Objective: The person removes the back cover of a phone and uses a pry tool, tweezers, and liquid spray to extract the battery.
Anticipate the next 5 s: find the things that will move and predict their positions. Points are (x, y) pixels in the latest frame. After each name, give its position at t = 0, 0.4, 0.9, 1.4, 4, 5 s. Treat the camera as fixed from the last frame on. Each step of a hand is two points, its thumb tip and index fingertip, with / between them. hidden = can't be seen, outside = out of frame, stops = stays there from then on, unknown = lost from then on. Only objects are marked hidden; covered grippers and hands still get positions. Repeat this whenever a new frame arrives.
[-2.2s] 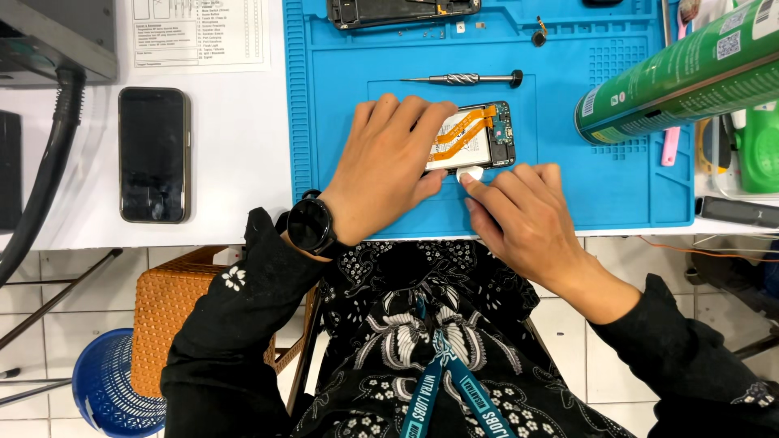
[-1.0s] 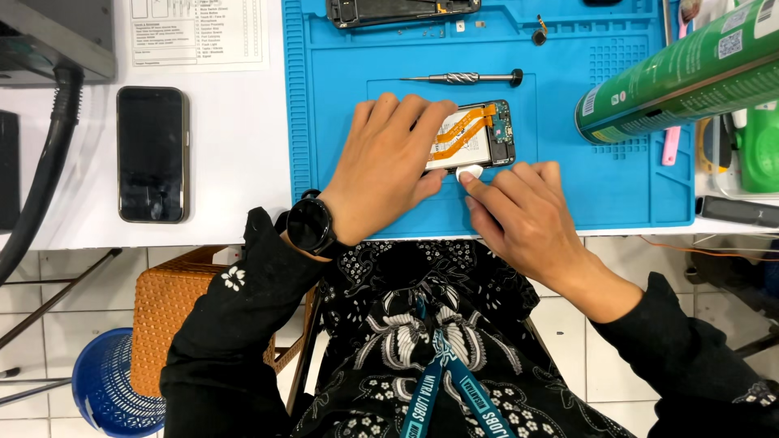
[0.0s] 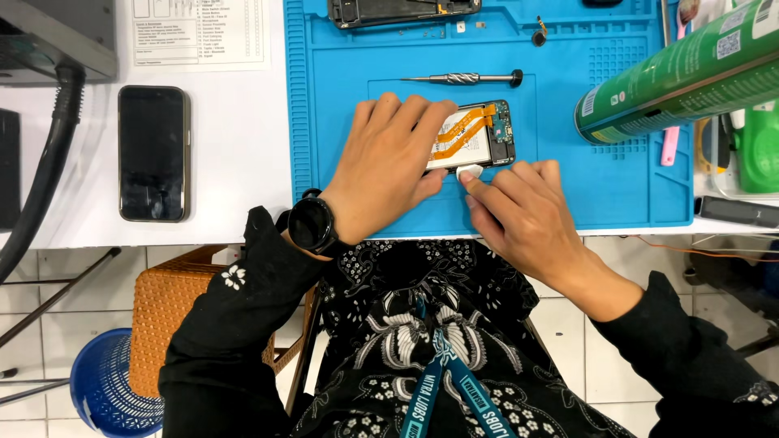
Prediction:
left hand: (440, 174)/(450, 110) (440, 173)/(450, 111) (450, 182)/(451, 113) (459, 185)/(451, 109) (455, 184)/(447, 110) (461, 187)/(446, 115)

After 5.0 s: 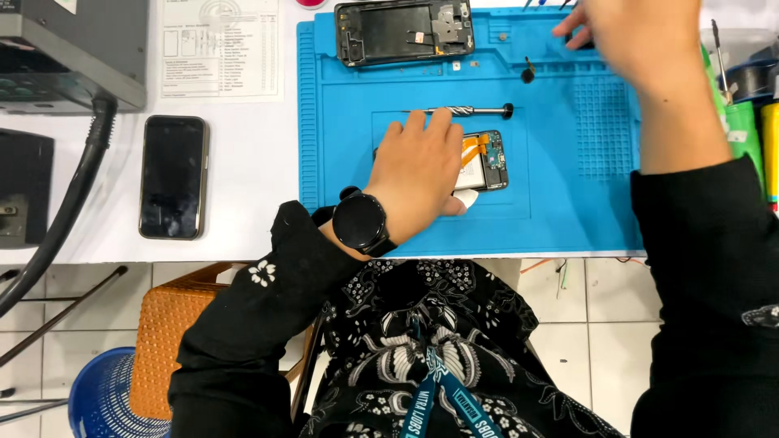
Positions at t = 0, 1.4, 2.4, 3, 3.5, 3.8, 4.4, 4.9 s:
metal tweezers: hidden hidden (595, 142) (587, 186) (544, 195) (532, 201) (537, 212) (516, 233)
right hand: outside/(559, 8) (574, 0)/(556, 18) (588, 145)/(568, 140) (593, 187)/(563, 181) (538, 192)/(525, 188) (526, 201)/(514, 196) (519, 217)/(510, 206) (504, 227)/(497, 216)

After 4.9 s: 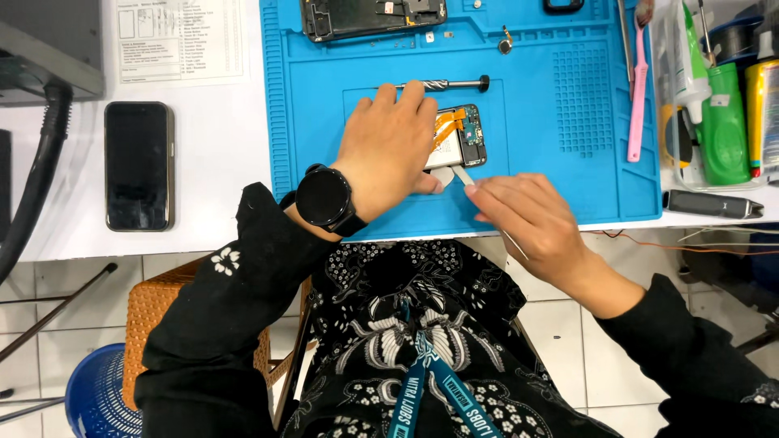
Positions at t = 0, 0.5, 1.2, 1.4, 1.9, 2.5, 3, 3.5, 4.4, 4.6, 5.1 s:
opened phone with white battery and orange cables: (420, 141) (420, 142) (418, 144) (416, 145) (417, 146) (417, 146) (414, 147) (416, 147) (423, 159) stops
small pry pick: (442, 176) (443, 177) (444, 178) (445, 177) (489, 143) (538, 104) stops
metal tweezers: (491, 211) (489, 215) (489, 217) (489, 217) (489, 216) (489, 216) (487, 212) (481, 219) (485, 233) stops
left hand: (437, 193)/(420, 121) (438, 192)/(420, 122) (437, 188)/(440, 151) (444, 181)/(439, 179) (485, 102)/(483, 108) (459, 108)/(463, 96) (431, 174)/(437, 114) (436, 164)/(435, 120) (442, 184)/(444, 135) stops
right hand: (480, 205)/(471, 193) (476, 203)/(467, 190) (468, 204)/(460, 184) (467, 203)/(461, 183) (474, 200)/(460, 181) (474, 200)/(460, 182) (467, 196)/(455, 183) (459, 209)/(452, 181) (473, 228)/(471, 225) (470, 237)/(470, 227) (469, 236)/(468, 225)

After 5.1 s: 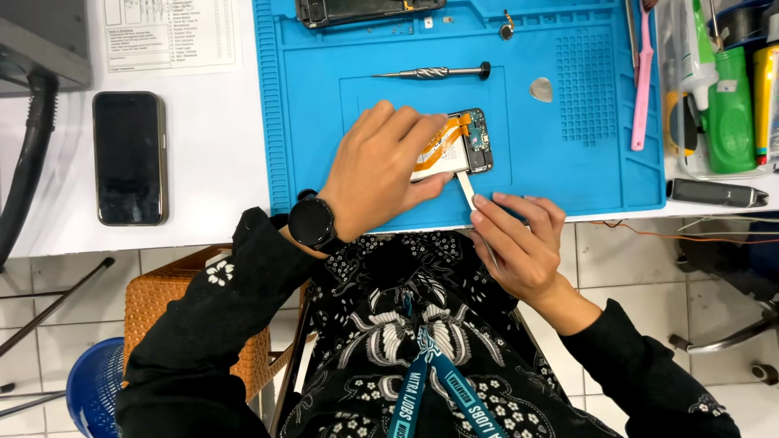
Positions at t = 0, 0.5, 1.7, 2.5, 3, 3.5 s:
metal tweezers: (481, 224) (479, 223) (483, 225) (521, 175) (525, 159) (487, 225)
right hand: (469, 226)/(469, 216) (469, 225)/(467, 216) (471, 223)/(470, 215) (501, 175)/(491, 173) (499, 169)/(493, 164) (465, 213)/(462, 206)

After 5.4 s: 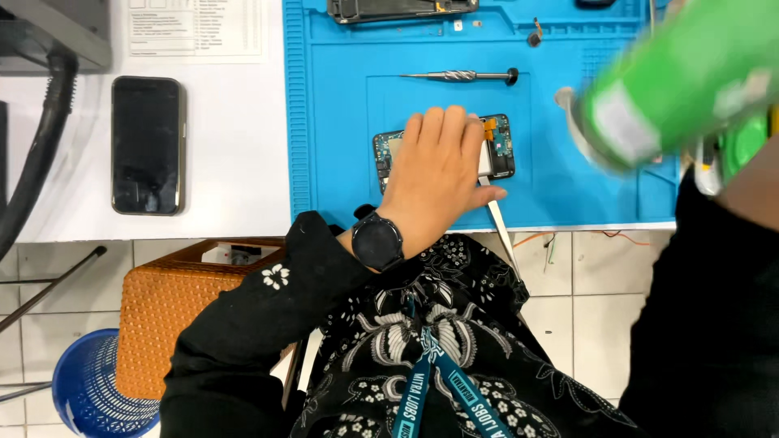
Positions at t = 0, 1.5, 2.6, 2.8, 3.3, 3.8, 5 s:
opened phone with white battery and orange cables: (443, 153) (442, 154) (445, 152) (447, 152) (449, 160) (462, 185) (465, 192)
green spray can: hidden (594, 225) (698, 91) stops
metal tweezers: (499, 226) (500, 228) (502, 227) (505, 229) (513, 232) (522, 255) (511, 254)
left hand: (504, 190)/(462, 133) (519, 186)/(464, 130) (504, 189)/(461, 134) (505, 190)/(463, 134) (479, 189)/(473, 128) (483, 208)/(484, 152) (485, 200)/(487, 158)

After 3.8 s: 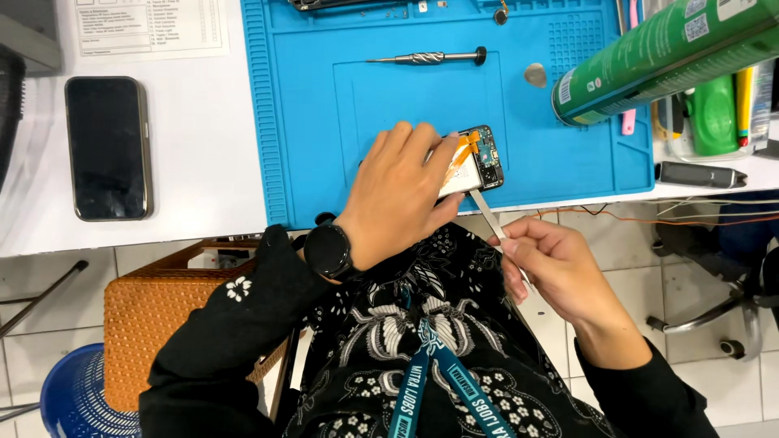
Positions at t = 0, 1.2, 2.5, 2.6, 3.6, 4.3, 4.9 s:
metal tweezers: (500, 237) (491, 238) (511, 192) (511, 192) (498, 183) (494, 252) (488, 252)
left hand: (458, 192)/(453, 135) (459, 184)/(456, 141) (437, 207)/(447, 148) (437, 206)/(446, 149) (439, 210)/(448, 153) (441, 208)/(446, 153) (459, 206)/(451, 148)
right hand: (504, 244)/(491, 247) (489, 235)/(483, 239) (491, 197)/(483, 194) (489, 197)/(481, 194) (469, 200)/(467, 201) (469, 229)/(465, 221) (466, 242)/(463, 216)

